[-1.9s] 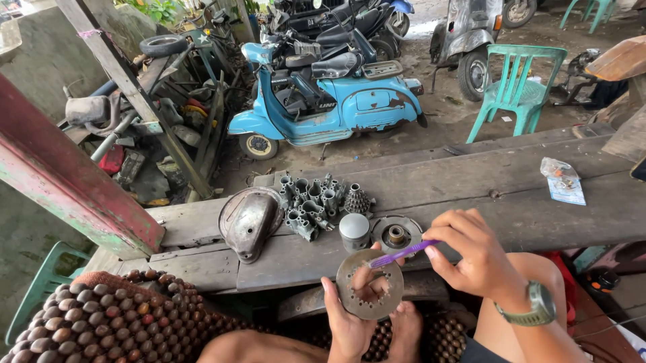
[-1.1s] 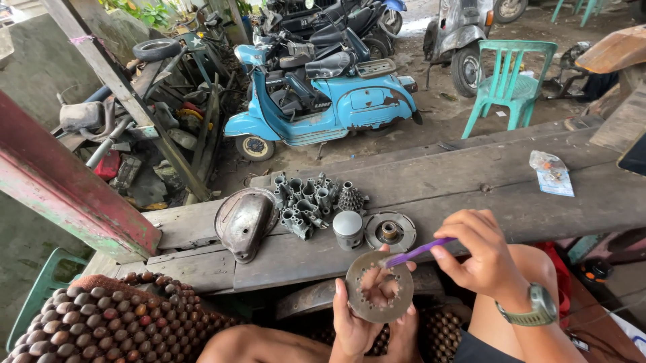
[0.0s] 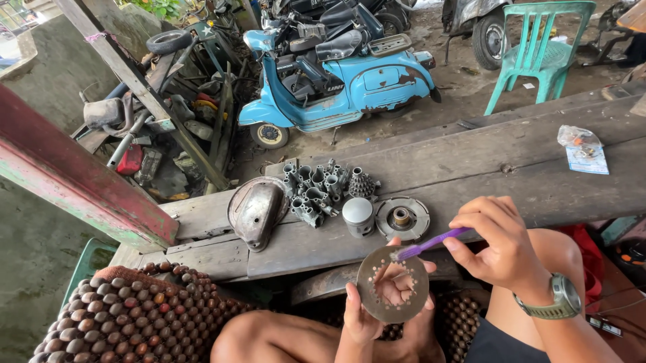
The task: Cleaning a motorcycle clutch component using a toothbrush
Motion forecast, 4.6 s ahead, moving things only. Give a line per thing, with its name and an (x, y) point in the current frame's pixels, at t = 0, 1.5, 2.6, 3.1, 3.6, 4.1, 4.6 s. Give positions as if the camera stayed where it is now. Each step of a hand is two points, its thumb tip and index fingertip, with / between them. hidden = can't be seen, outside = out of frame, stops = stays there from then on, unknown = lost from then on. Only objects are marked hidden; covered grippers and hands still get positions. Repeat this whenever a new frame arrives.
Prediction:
purple toothbrush: (430, 243) (422, 254) (424, 256) (428, 251) (430, 246) (425, 255) (431, 245)
right hand: (445, 238)/(454, 229) (436, 249)/(447, 236) (436, 252)/(447, 238) (441, 248)/(452, 234) (443, 243)/(453, 231) (438, 251)/(449, 237) (448, 241)/(457, 228)

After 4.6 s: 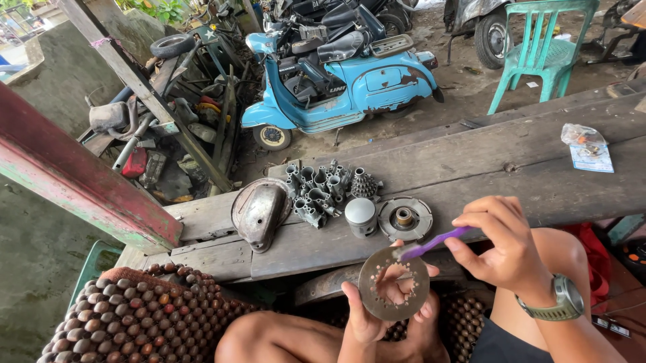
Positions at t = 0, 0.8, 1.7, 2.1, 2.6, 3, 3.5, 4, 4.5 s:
purple toothbrush: (432, 243) (431, 246) (424, 255) (424, 257) (432, 245) (433, 249) (427, 257) (434, 247) (428, 258)
left hand: (339, 284)/(398, 241) (347, 283)/(399, 241) (344, 279)/(400, 244) (341, 281)/(402, 244) (345, 281)/(399, 245) (348, 282)/(401, 246) (355, 287)/(403, 247) stops
right hand: (449, 239)/(458, 226) (447, 241)/(455, 228) (437, 251)/(448, 236) (438, 252)/(448, 236) (449, 241)/(458, 227) (447, 245)/(456, 231) (441, 251)/(451, 235) (450, 242)/(459, 228) (442, 251)/(451, 236)

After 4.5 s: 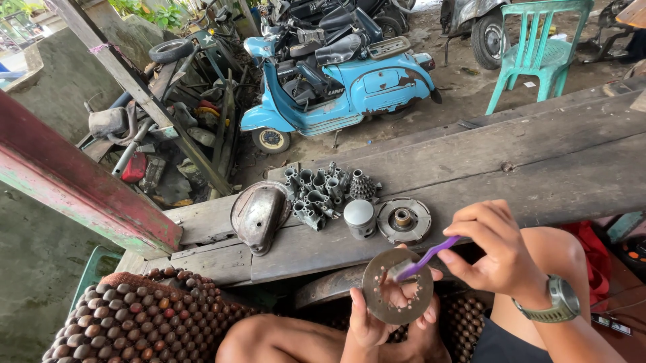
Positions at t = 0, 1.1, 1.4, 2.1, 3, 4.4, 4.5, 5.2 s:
purple toothbrush: (426, 258) (428, 254) (431, 248) (433, 248) (426, 260) (432, 255) stops
left hand: (352, 287)/(403, 247) (352, 289)/(403, 247) (350, 291)/(401, 245) (351, 292)/(404, 246) (351, 291)/(402, 248) (353, 289)/(406, 249) (354, 289)/(407, 248) (356, 290)/(415, 256)
right hand: (440, 251)/(448, 236) (442, 249)/(449, 233) (447, 243)/(454, 229) (451, 243)/(458, 228) (440, 254)/(445, 238) (446, 249)/(454, 234) stops

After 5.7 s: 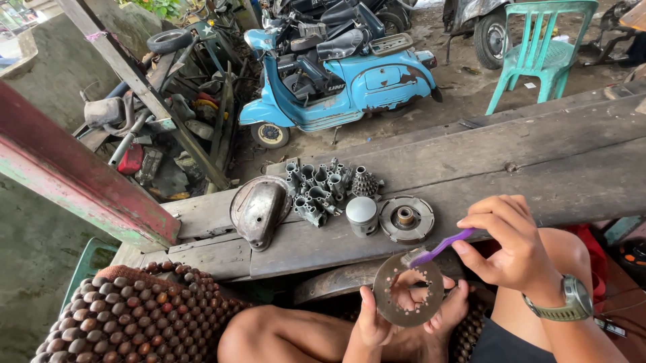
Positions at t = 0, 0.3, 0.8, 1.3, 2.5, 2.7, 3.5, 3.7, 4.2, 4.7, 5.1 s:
round metal clutch plate with toothed hole: (409, 289) (410, 289) (413, 269) (402, 287) (397, 293) (396, 292) (401, 292) stops
purple toothbrush: (439, 248) (441, 248) (445, 249) (436, 252) (427, 259) (434, 250) (429, 260) (435, 249) (430, 259) (435, 247) (436, 246)
left hand: (359, 287)/(436, 275) (361, 288)/(432, 269) (377, 267)/(426, 234) (363, 280)/(412, 245) (353, 282)/(408, 251) (351, 284)/(419, 274) (356, 277)/(416, 251) (351, 275)/(431, 292) (357, 279)/(416, 252) (354, 282)/(407, 254) (353, 276)/(431, 292)
right hand: (456, 242)/(463, 229) (459, 242)/(466, 229) (462, 243)/(467, 227) (453, 248)/(456, 231) (441, 252)/(447, 237) (450, 245)/(454, 230) (442, 256)/(448, 240) (452, 244)/(456, 229) (445, 254)/(449, 238) (453, 243)/(456, 229) (453, 243)/(457, 228)

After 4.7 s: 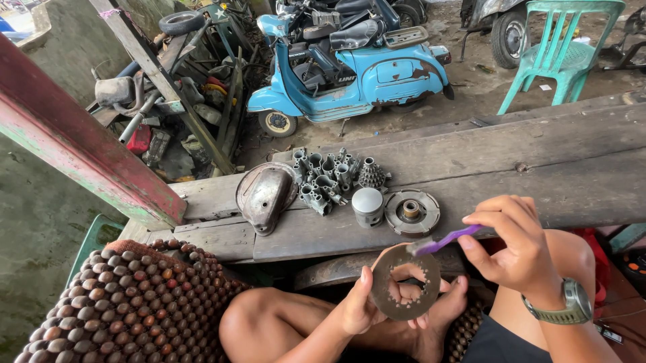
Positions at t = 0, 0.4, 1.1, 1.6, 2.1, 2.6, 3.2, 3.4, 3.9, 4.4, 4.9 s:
round metal clutch plate with toothed hole: (406, 281) (407, 283) (404, 280) (408, 281) (405, 283) (407, 282) (404, 282) (404, 281) (405, 284) (381, 246) (379, 242)
purple toothbrush: (445, 240) (446, 239) (443, 240) (434, 254) (440, 245) (431, 255) (431, 254) (437, 246) (436, 254) (456, 221) (435, 229)
left hand: (362, 268)/(416, 245) (360, 263)/(437, 284) (358, 260)/(434, 283) (362, 260)/(429, 250) (356, 258)/(431, 296) (363, 257)/(433, 274) (367, 261)/(428, 279) (368, 260)/(424, 271) (379, 273)/(425, 256) (399, 278)/(371, 213) (394, 270)/(371, 208)
right hand: (463, 237)/(468, 223) (464, 237)/(469, 223) (460, 238)/(465, 223) (448, 250)/(454, 234) (457, 242)/(461, 226) (446, 251)/(452, 235) (449, 249)/(455, 233) (453, 243)/(458, 228) (452, 250)/(458, 235) (469, 228)/(477, 212) (456, 234)/(459, 220)

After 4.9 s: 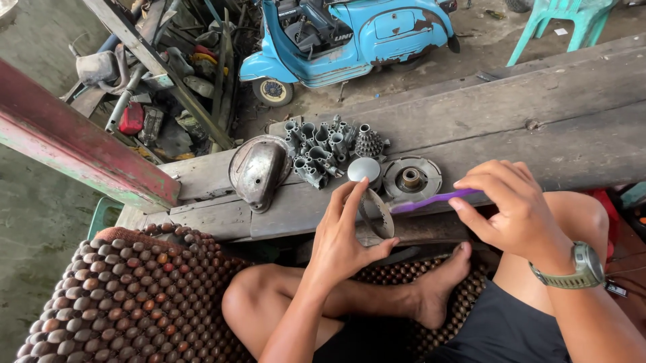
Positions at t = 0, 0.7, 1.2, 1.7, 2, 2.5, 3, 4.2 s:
round metal clutch plate with toothed hole: (376, 215) (368, 219) (367, 231) (370, 242) (367, 244) (368, 246) (372, 253) (377, 257)
purple toothbrush: (435, 199) (438, 208) (435, 221) (440, 219) (436, 224) (435, 211) (434, 230) (429, 235)
left hand: (393, 243)/(365, 180) (391, 245)/(350, 190) (394, 262)/(340, 199) (397, 284)/(355, 201) (391, 290)/(352, 205) (387, 293)/(354, 199) (390, 300)/(358, 206) (393, 310)/(366, 210)
right hand: (457, 202)/(461, 187) (458, 210)/(461, 197) (454, 220)/(454, 209) (458, 219)/(458, 208) (456, 221)/(457, 213) (456, 213)/(461, 204) (452, 228)/(454, 216) (445, 231)/(443, 216)

